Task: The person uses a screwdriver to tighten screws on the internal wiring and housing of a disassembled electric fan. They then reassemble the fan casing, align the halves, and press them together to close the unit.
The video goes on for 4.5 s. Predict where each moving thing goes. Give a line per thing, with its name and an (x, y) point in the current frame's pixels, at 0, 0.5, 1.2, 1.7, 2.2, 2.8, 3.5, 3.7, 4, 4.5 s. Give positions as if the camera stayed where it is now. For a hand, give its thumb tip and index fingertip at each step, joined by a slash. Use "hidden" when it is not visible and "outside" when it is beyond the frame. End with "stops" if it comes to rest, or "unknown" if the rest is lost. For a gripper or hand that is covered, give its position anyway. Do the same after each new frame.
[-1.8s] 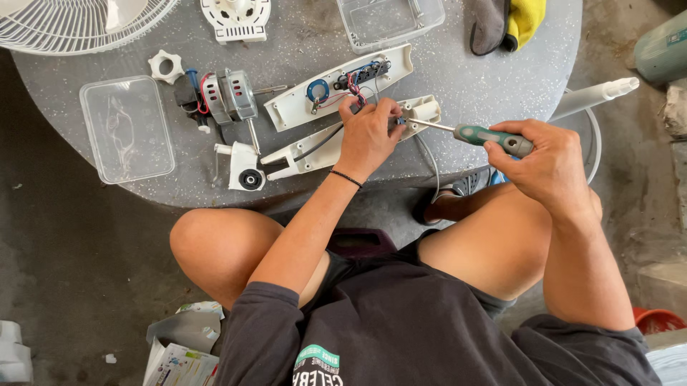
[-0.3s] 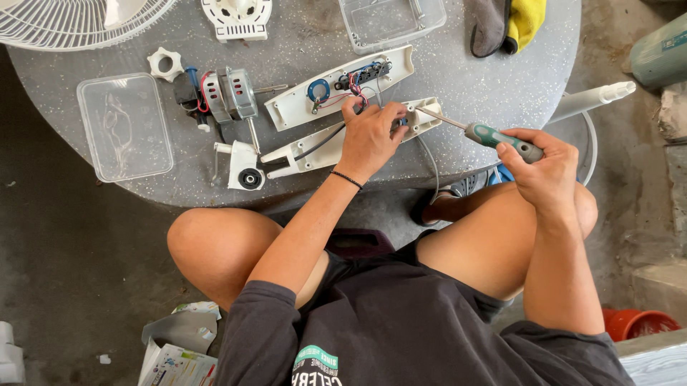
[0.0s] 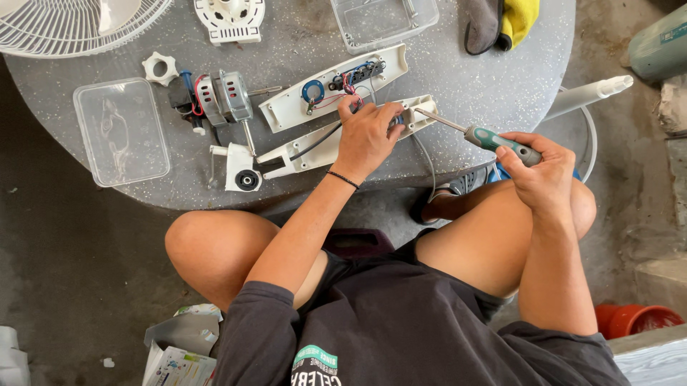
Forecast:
green and grey screwdriver: (481, 137) (479, 144) (478, 158) (493, 159) (492, 159) (529, 132) (517, 145) stops
white fan housing half with black cable: (324, 147) (329, 137) (329, 137) (329, 137) (329, 137) (330, 134) (342, 132) (345, 131) (341, 132) (382, 127)
small blue cord clamp: (398, 120) hidden hidden (411, 114) (411, 114) (406, 115) (414, 115) (418, 115) (418, 106) (419, 89)
left hand: (401, 125)/(400, 110) (414, 128)/(410, 114) (419, 139)/(421, 133) (415, 144)/(419, 135) (416, 147)/(418, 139) (400, 128)/(406, 115) (408, 126)/(415, 119) (414, 129)/(421, 116) (415, 117)/(413, 112) (407, 87)/(412, 87)
right hand: (502, 150)/(504, 138) (502, 157)/(503, 143) (502, 170)/(502, 155) (519, 171)/(519, 157) (510, 180)/(516, 161) (549, 153)/(570, 147) (534, 165)/(553, 153) (532, 164)/(552, 152) (536, 161)/(553, 148) (538, 162)/(554, 151)

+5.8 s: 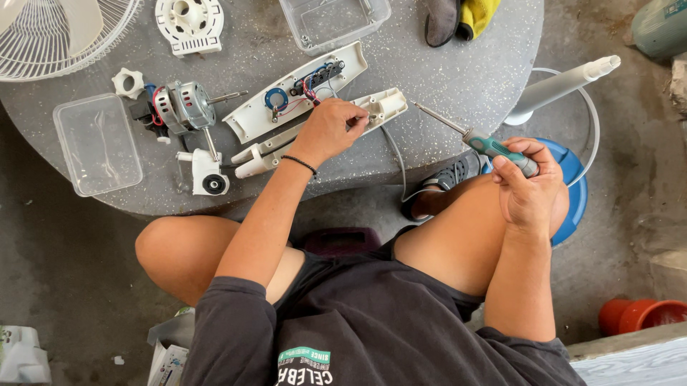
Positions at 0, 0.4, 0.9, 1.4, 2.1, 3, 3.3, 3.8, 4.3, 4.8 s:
green and grey screwdriver: (479, 140) (475, 142) (475, 142) (456, 147) (451, 148) (410, 141) (396, 133) (384, 135) (386, 135) (381, 132)
white fan housing half with black cable: (301, 138) (307, 141) (306, 142) (298, 149) (294, 150) stops
small blue cord clamp: hidden (368, 112) (368, 127) (367, 137) (362, 136) stops
left hand: (366, 121)/(365, 118) (376, 114)/(373, 112) (371, 132)/(370, 108) (370, 144)/(370, 127) (364, 144)/(367, 133) (362, 143)/(363, 135) (363, 143)/(363, 134) (362, 145)/(364, 129) (365, 147)/(366, 128) (355, 141)/(361, 124)
right hand: (499, 159)/(514, 148) (494, 161)/(510, 149) (494, 162)/(510, 149) (478, 165)/(491, 150) (473, 164)/(486, 152) (429, 150)/(434, 134) (403, 142)/(403, 124) (389, 145)/(390, 127) (391, 144)/(392, 126) (386, 140)/(385, 122)

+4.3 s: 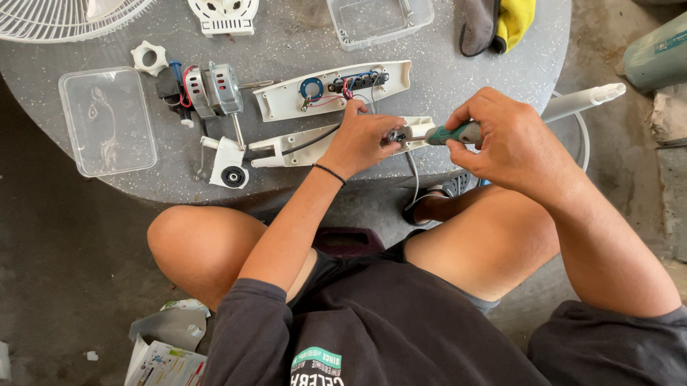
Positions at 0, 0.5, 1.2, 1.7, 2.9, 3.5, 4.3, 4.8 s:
green and grey screwdriver: (447, 135) (443, 131) (448, 129) (445, 120) (517, 150) (502, 156) (495, 170) (497, 175)
white fan housing half with black cable: (322, 143) (322, 140) (323, 140) (326, 139) (341, 139) (352, 141) stops
small blue cord clamp: (396, 136) (391, 135) (394, 133) (392, 133) hidden (408, 113) (410, 119) (416, 116)
left hand: (397, 146)/(403, 126) (385, 139)/(394, 122) (393, 139)/(392, 130) (394, 137)/(393, 129) (398, 136)/(402, 133) (401, 119)/(402, 113) (404, 125)/(407, 119) (412, 122)/(413, 117)
right hand: (450, 144)/(454, 126) (447, 140)/(449, 121) (452, 136)/(458, 117) (447, 128)/(451, 105) (545, 158)/(555, 150) (520, 170)/(538, 167) (508, 185)/(532, 184) (503, 189)/(529, 188)

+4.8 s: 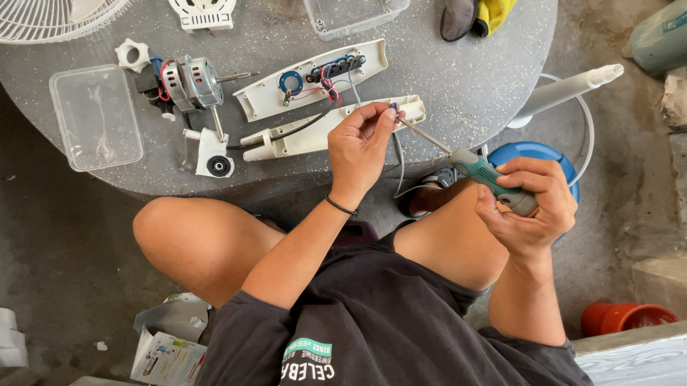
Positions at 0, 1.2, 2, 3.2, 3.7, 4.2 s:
green and grey screwdriver: (472, 166) (498, 167) (478, 121) (472, 93) stops
white fan housing half with black cable: (324, 131) (320, 134) (309, 140) (306, 139) (300, 142) (303, 145)
small blue cord clamp: (394, 108) (395, 110) (377, 135) hidden hidden hidden
left hand: (390, 114)/(391, 109) (397, 119)/(402, 104) (377, 144)/(379, 130) (379, 145)/(376, 142) (374, 148)/(372, 148) (373, 148)/(371, 147)
right hand: (481, 181)/(506, 179) (511, 183)/(531, 185) (489, 139)/(503, 132) (390, 161)/(387, 135) (392, 155)/(382, 135) (391, 152)/(383, 135)

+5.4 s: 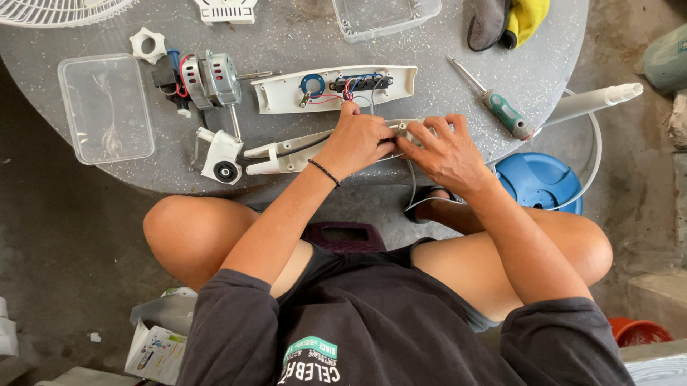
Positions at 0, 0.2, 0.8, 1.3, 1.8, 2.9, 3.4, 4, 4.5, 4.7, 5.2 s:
green and grey screwdriver: (494, 101) (494, 101) (497, 102) (500, 143) (466, 162) (433, 150) (423, 151) (424, 140) (421, 143) (425, 142) (434, 142)
white fan housing half with black cable: (317, 148) (316, 148) (322, 147) (327, 148) (328, 148) (329, 147) stops
left hand: (393, 145)/(387, 145) (392, 146)/(387, 146) (394, 146)/(394, 138) (396, 146)/(397, 134) stops
right hand: (409, 153)/(401, 139) (410, 156)/(400, 140) (502, 129)/(516, 107) (517, 162)/(523, 136) (481, 182)/(485, 160) (434, 166)/(442, 139) (439, 167)/(433, 146) (427, 136)/(441, 126) (446, 156)/(433, 145) (428, 138)/(441, 125) (440, 155)/(452, 129)

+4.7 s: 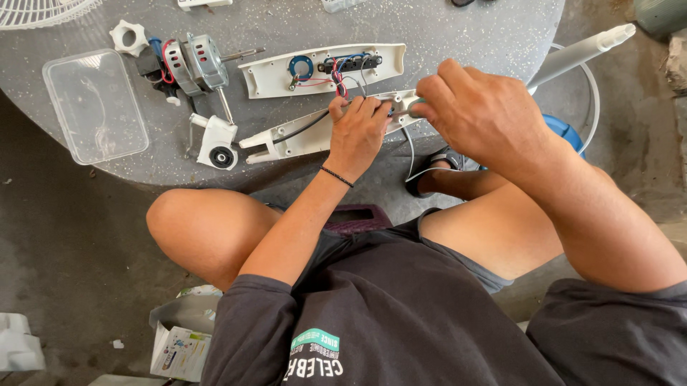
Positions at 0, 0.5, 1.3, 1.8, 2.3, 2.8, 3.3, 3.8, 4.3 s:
right hand: (419, 107)/(431, 91) (433, 123)/(443, 93) (436, 135)/(479, 116) (439, 131)/(474, 110) (416, 130)/(437, 105) (450, 128)/(439, 101) (428, 133)/(455, 105) (443, 132)/(417, 114) (421, 126)/(431, 108)

